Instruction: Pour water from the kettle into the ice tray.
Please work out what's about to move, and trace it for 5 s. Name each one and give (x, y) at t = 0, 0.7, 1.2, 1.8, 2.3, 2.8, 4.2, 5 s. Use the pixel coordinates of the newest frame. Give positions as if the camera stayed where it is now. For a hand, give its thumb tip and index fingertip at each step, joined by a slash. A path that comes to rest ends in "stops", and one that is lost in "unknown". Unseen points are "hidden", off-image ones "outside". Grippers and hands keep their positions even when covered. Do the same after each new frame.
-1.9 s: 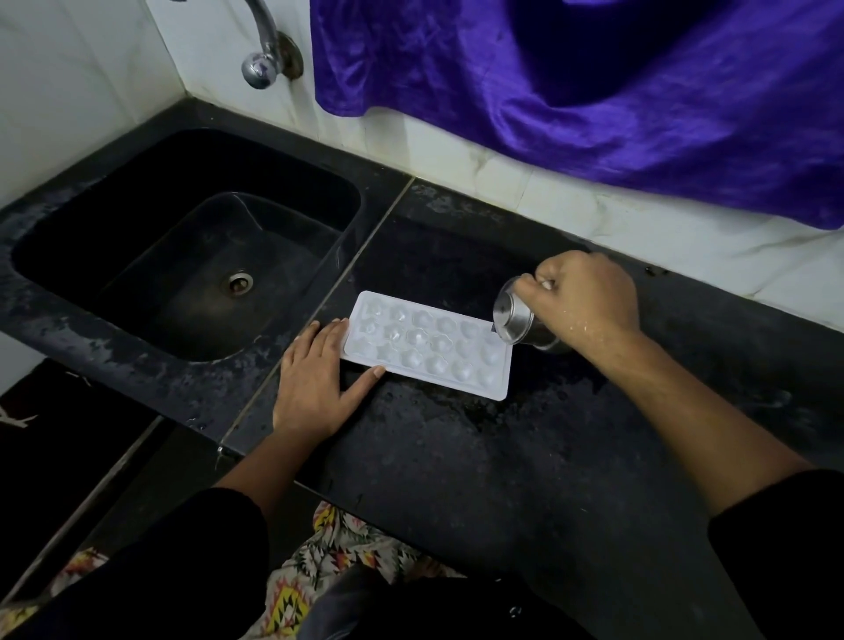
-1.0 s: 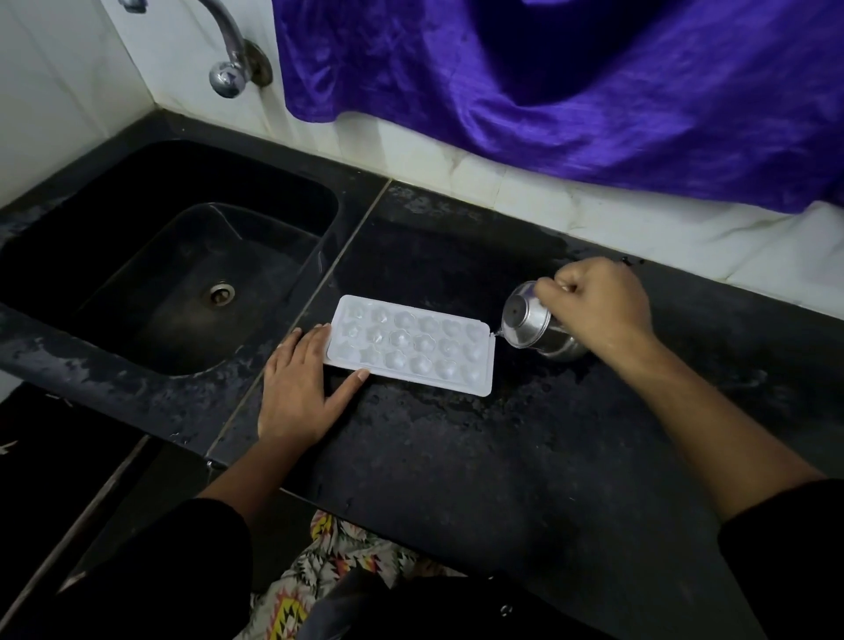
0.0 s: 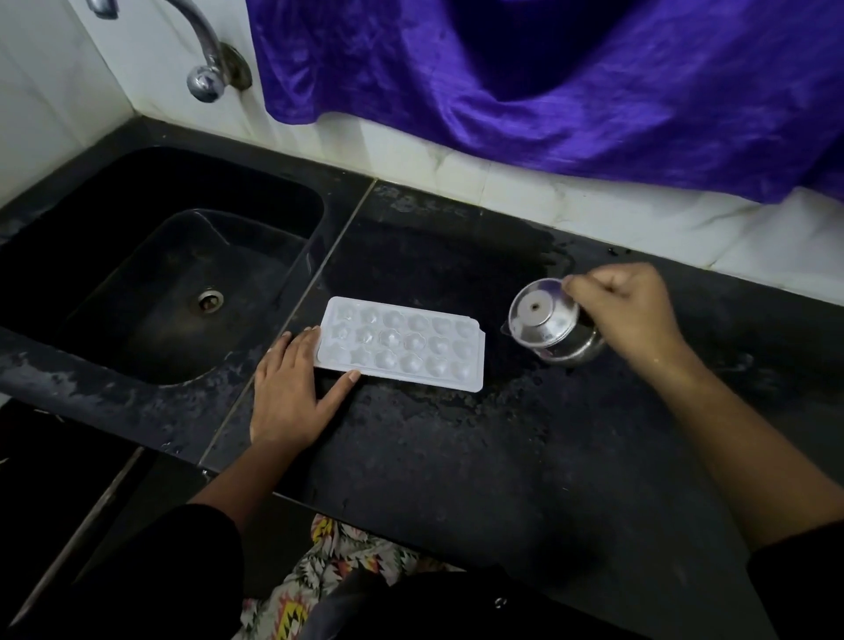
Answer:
small steel kettle: (555, 322) (541, 332) (509, 319) (501, 324) (480, 305) (447, 322) (459, 290) (387, 301)
right hand: (562, 282)/(583, 315) (548, 289)/(574, 324) (515, 279)/(551, 310) (508, 283)/(539, 313) (489, 261)/(522, 293) (449, 283)/(486, 306) (475, 242)/(494, 275) (388, 264)/(426, 287)

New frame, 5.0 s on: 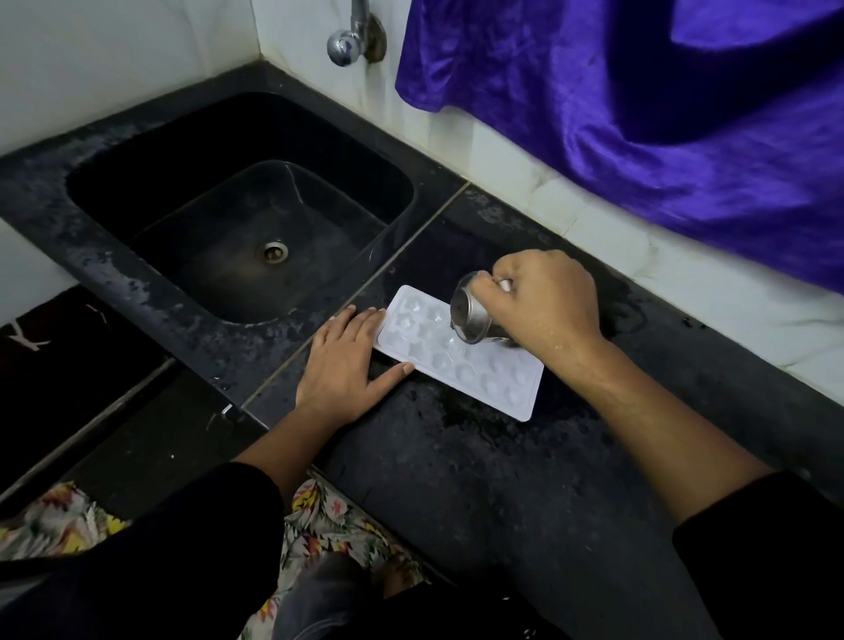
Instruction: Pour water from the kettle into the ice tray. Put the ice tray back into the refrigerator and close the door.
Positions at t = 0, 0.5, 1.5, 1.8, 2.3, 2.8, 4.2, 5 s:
small steel kettle: (481, 309) (504, 285) (515, 282) (538, 269) (556, 256) (555, 259) (555, 259) hidden
white ice tray: (460, 352) (460, 352) (460, 352) (460, 352) (460, 352) (460, 352) (263, 357) outside
left hand: (409, 360)/(378, 309) (410, 359)/(379, 309) (408, 359)/(378, 311) (408, 359)/(378, 312) (408, 359)/(376, 311) (409, 359)/(379, 312) (98, 359)/(124, 353) outside
right hand: (490, 272)/(522, 306) (528, 239)/(555, 279) (554, 248)/(554, 272) (577, 250)/(574, 277) (551, 262)/(538, 266) (567, 284)/(566, 294) (365, 341)/(356, 329) outside

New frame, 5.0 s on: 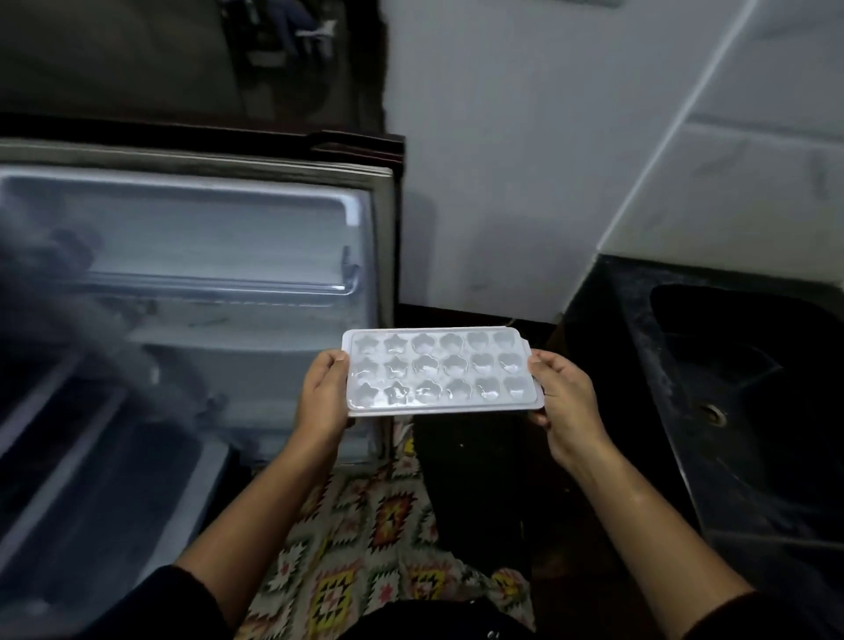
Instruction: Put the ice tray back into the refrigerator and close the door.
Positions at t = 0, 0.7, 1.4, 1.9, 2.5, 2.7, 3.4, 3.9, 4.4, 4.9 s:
white ice tray: (440, 371) (163, 403) outside outside outside outside outside stops
left hand: (335, 358)/(348, 368) (18, 473)/(48, 462) outside outside outside outside outside outside (160, 425)/(88, 433) (329, 338)/(266, 323)
right hand: (519, 358)/(508, 359) (237, 327)/(228, 335) outside outside outside outside outside outside (197, 409)/(197, 384) (415, 334)/(408, 334)

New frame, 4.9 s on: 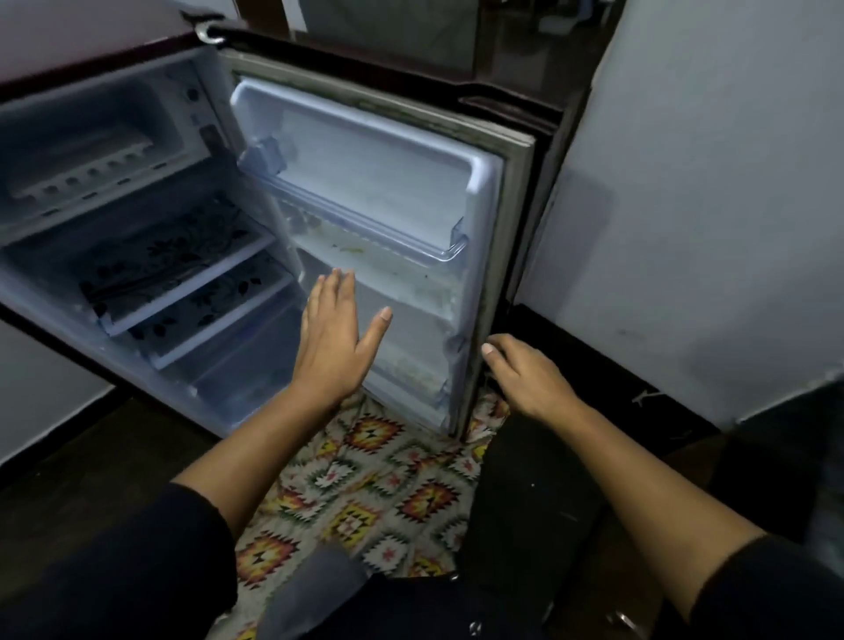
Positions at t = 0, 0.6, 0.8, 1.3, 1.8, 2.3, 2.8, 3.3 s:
maroon refrigerator door: (382, 264) (394, 265) (395, 269) (362, 285) (268, 301) (222, 282) (212, 268) (209, 262)
left hand: (385, 307)/(346, 269) (548, 132)/(508, 75) (532, 156)/(498, 88) (423, 244)/(372, 149) (123, 301)/(64, 224) outside outside outside
right hand: (485, 346)/(486, 343) (564, 118)/(547, 117) (556, 142)/(540, 137) (453, 208)/(440, 217) (145, 257)/(143, 190) outside outside outside

